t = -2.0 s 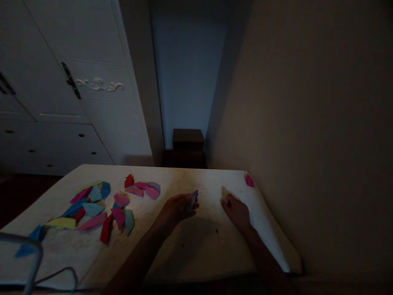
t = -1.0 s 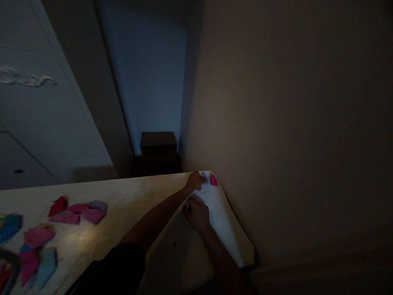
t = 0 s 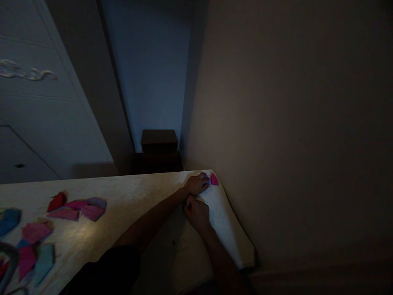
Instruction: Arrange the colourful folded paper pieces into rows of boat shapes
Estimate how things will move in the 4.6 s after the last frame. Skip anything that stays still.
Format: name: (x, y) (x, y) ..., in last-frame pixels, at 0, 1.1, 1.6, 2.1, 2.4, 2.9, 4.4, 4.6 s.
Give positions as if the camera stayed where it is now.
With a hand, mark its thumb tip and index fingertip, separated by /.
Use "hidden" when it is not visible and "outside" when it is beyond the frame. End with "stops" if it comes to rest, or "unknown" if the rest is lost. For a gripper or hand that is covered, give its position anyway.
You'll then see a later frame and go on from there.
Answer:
pink paper boat: (90, 211) (90, 211) (90, 211) (90, 211) (90, 211) (93, 220) (193, 183) (194, 181)
left hand: (209, 186)/(211, 183) (195, 186)/(198, 178) (152, 224)/(157, 220) outside/(71, 290) outside outside (130, 264)/(140, 257) (129, 267)/(138, 258)
right hand: (188, 205)/(187, 205) (187, 205)/(188, 209) (186, 206)/(190, 210) (166, 209)/(172, 212) (109, 215)/(117, 208) (94, 224)/(98, 216) (190, 189)/(195, 182) (187, 191)/(192, 183)

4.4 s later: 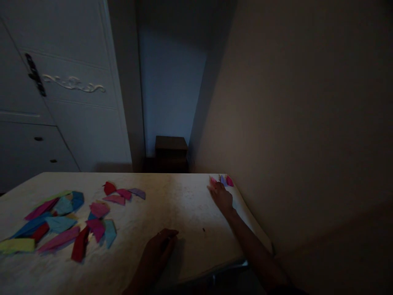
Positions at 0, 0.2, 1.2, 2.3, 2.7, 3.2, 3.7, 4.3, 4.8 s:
pink paper boat: (60, 240) (60, 240) (60, 240) (60, 240) (63, 243) (71, 242) (62, 251) (63, 257) (60, 270)
left hand: (175, 237)/(179, 235) (174, 239)/(177, 236) (173, 237)/(176, 234) (116, 245)/(124, 239) (53, 252)/(50, 242) (48, 259)/(61, 246) (51, 253)/(43, 238) (50, 258)/(49, 246) (49, 265)/(55, 255)
right hand: (210, 188)/(214, 183) (207, 189)/(211, 183) (208, 188)/(211, 181) (194, 212)/(200, 217) (195, 212)/(200, 217) (194, 212)/(201, 219) (194, 212)/(200, 221) (191, 215)/(198, 223) (191, 215)/(198, 223)

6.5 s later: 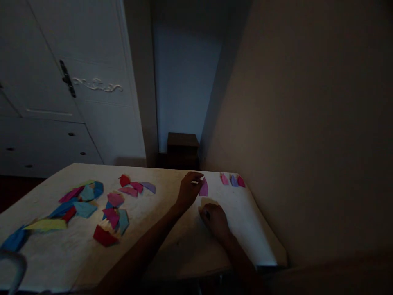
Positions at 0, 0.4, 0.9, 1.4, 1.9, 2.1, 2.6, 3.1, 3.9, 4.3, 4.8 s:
pink paper boat: (203, 188) (216, 182) (222, 178) (227, 182) (217, 182) stops
pink paper boat: (115, 199) (115, 199) (115, 199) (115, 199) (115, 199) (115, 199) (115, 199) (115, 199) (115, 199) (116, 203) (123, 199)
left hand: (202, 182)/(203, 177) (214, 176)/(216, 175) (225, 182)/(227, 179) (226, 186)/(229, 180) (215, 185)/(217, 179) (216, 184)/(218, 178) (205, 181)/(209, 177) (172, 223)/(181, 218) (139, 237)/(148, 231) (137, 238)/(143, 235) (139, 239)/(148, 233)
right hand: (201, 208)/(204, 217) (204, 210)/(205, 215) (203, 210)/(204, 214) (203, 211)/(203, 213) (202, 210)/(203, 214) (203, 210)/(203, 214) (202, 209)/(205, 216) (200, 212)/(207, 220) (117, 208)/(120, 203) (113, 208)/(112, 197) (118, 206)/(116, 195)

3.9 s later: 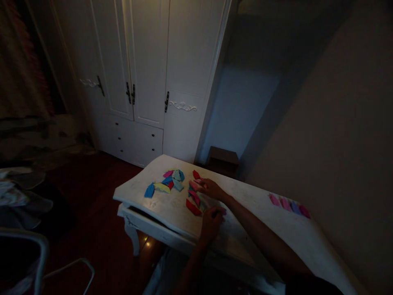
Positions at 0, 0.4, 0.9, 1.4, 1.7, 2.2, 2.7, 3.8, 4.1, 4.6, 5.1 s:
pink paper boat: (195, 186) (194, 186) (201, 185) (220, 184) (244, 192) (261, 195) (263, 196) stops
left hand: (221, 214)/(226, 212) (219, 214)/(223, 214) (220, 215)/(225, 214) (222, 217)/(227, 217) (226, 219)/(229, 219) (229, 217)/(228, 218) (229, 216)/(228, 217) (229, 214)/(227, 215) (230, 216)/(227, 217) (230, 218)/(230, 219) (226, 217)/(228, 217)
right hand: (199, 189)/(199, 187) (193, 189)/(191, 182) (197, 189)/(195, 181) (220, 186)/(219, 181) (244, 192)/(244, 188) (261, 195)/(262, 193) (258, 202)/(261, 197) (261, 199)/(263, 196) (261, 199)/(264, 194) (256, 203)/(253, 199) (256, 202)/(253, 204)

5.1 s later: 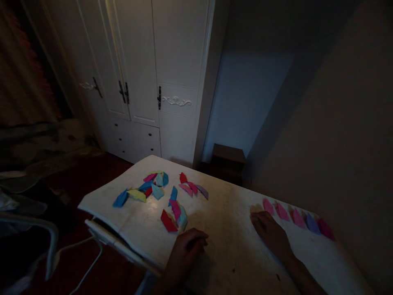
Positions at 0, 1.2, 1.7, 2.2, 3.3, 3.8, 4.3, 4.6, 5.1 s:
blue paper boat: hidden (122, 199) (121, 202) (169, 196) (349, 272) (353, 276) (355, 271) (357, 267) (359, 262)
left hand: (204, 240)/(209, 239) (129, 208)/(130, 199) (123, 205)/(118, 196) (172, 202)/(167, 190) (304, 232)/(303, 226) (340, 272)/(353, 271) unknown

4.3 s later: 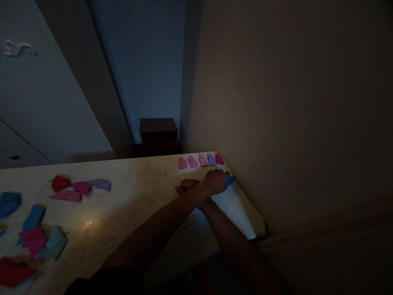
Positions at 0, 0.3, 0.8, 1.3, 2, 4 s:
blue paper boat: (228, 182) (229, 179) (230, 175) (226, 172) (225, 170) (220, 192)
right hand: (176, 188)/(180, 193) (184, 182)/(188, 189) (175, 189)/(180, 195) (178, 190)/(180, 184) (175, 188)/(181, 192) unknown

